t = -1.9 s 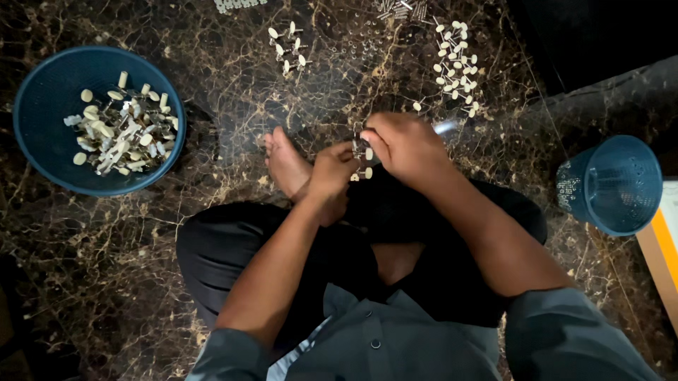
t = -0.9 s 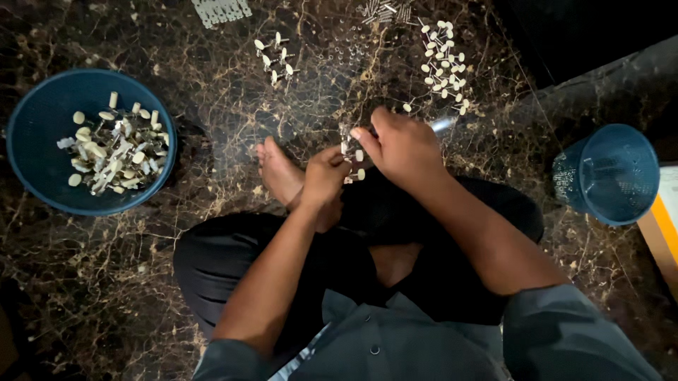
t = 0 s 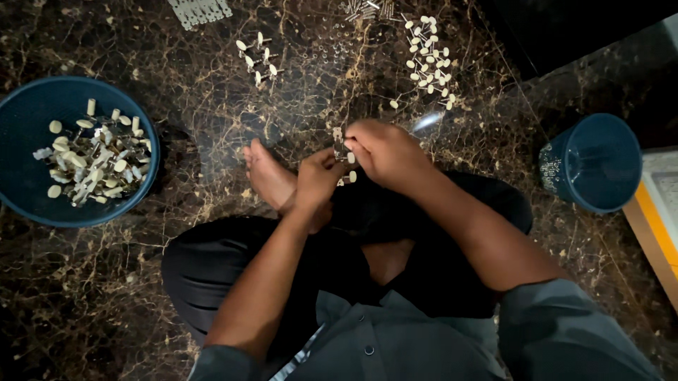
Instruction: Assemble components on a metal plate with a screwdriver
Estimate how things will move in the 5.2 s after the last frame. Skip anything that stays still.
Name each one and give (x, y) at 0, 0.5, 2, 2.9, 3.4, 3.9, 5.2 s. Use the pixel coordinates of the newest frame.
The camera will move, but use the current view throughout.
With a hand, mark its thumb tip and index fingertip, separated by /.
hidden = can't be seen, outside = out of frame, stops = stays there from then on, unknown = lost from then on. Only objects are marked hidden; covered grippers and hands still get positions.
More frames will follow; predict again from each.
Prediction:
right hand: (348, 144)/(348, 145) (348, 154)/(353, 141) (343, 160)/(343, 144) (346, 159)/(345, 145) (342, 164)/(337, 157) (339, 165)/(337, 151) (359, 153)/(364, 142)

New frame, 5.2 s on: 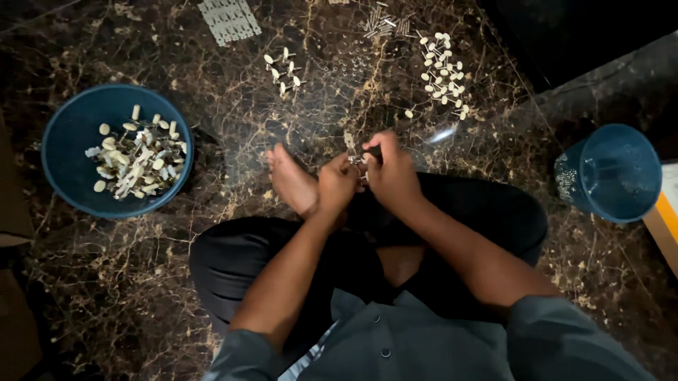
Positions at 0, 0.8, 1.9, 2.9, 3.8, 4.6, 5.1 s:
metal tuner plate with cream pegs: (353, 157) (352, 157) (348, 152) (346, 150) (346, 152) (338, 145) (341, 148)
black-handled screwdriver: hidden hidden (360, 154) (362, 156) (414, 116) hidden hidden
left hand: (351, 166)/(355, 155) (350, 164)/(351, 153) (349, 162)/(354, 148) (342, 162)/(345, 148) (351, 159)/(346, 147) (347, 150)/(346, 137) (350, 155)/(349, 141)
right hand: (371, 152)/(375, 142) (367, 157)/(366, 147) (359, 160)/(360, 145) (359, 154)/(367, 146) (426, 109)/(442, 105) (351, 160)/(360, 142) (372, 118)/(373, 117)

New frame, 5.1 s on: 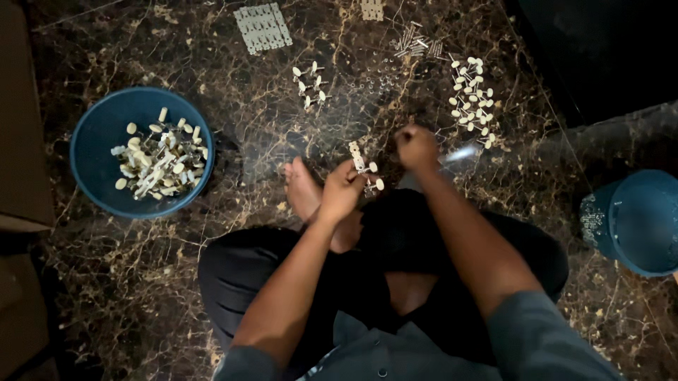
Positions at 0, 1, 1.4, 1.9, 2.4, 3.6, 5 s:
tuning peg with cream knob: hidden hidden hidden (444, 69) (390, 123) (370, 152) (371, 151)
left hand: (370, 176)/(371, 161) (375, 173)/(366, 152) (364, 166)/(363, 151) (363, 162)/(366, 152) (353, 164)/(367, 153) (359, 164)/(370, 162) (359, 168)/(370, 162)
right hand: (396, 138)/(397, 137) (466, 59)/(467, 61) (451, 66)/(453, 66) (450, 70)/(446, 73) (401, 130)/(395, 119) (371, 150)/(362, 146) (374, 151)/(366, 147)

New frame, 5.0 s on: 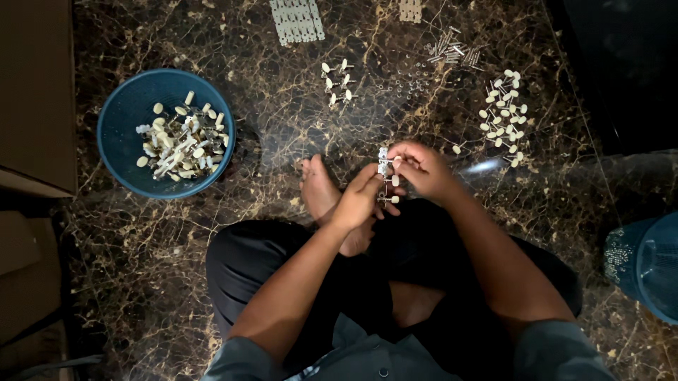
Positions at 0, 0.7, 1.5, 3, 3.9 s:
metal tuner plate with cream pegs: (383, 173) (384, 172) (374, 164) (398, 170) (392, 174)
tuning peg with cream knob: (395, 160) (395, 159) (384, 153) (409, 161) (405, 164)
metal string post: hidden hidden hidden (420, 140) (395, 154)
left hand: (381, 176)/(393, 171) (379, 175)/(393, 169) (371, 168)/(381, 161) (397, 178)/(398, 168) (391, 179)/(389, 167)
right hand: (399, 161)/(391, 155) (427, 135)/(425, 131) (439, 70)/(444, 67) (429, 137)/(428, 133) (396, 153)/(398, 151)

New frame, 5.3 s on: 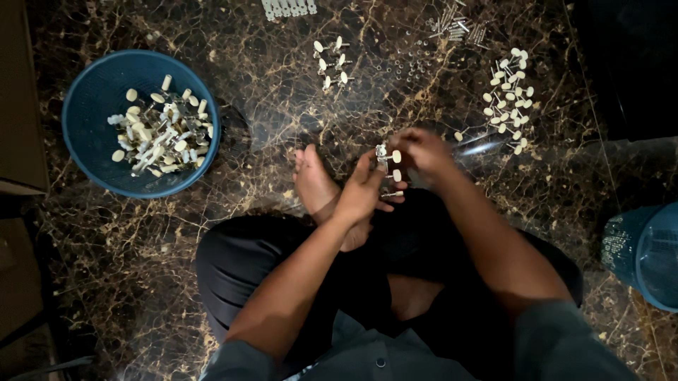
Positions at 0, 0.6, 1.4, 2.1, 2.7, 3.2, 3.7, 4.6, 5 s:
metal tuner plate with cream pegs: (382, 169) (373, 165) (368, 160) (371, 161) (371, 160) (374, 159) stops
tuning peg with cream knob: (394, 157) (382, 151) (377, 147) (380, 147) (381, 147) (386, 147) (388, 147) (392, 148) (393, 148)
small metal gear: hidden hidden hidden hidden hidden (402, 114) (377, 143) stops
left hand: (381, 167)/(380, 151) (372, 159)/(370, 148) (368, 158)/(368, 145) (367, 159)/(368, 145) (368, 159)/(367, 145) (374, 159)/(372, 143) (378, 161)/(377, 142) (382, 162)/(378, 136) (380, 162)/(379, 134)
right hand: (393, 145)/(391, 142) (388, 73)/(389, 78) (388, 135)/(390, 136) (390, 134)/(391, 129) (394, 125)/(392, 123) (403, 124)/(400, 119) (386, 146)/(381, 141) stops

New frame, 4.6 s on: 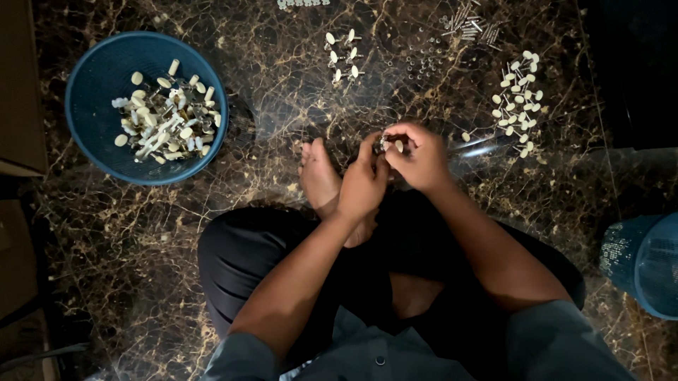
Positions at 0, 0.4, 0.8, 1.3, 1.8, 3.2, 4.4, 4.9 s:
right hand: (389, 147)/(387, 133) (388, 147)/(388, 136) (389, 154)/(390, 144) (392, 146)/(392, 138) (422, 111)/(414, 119) (406, 130)/(396, 124) (387, 146)/(388, 145) (387, 144)/(388, 142)

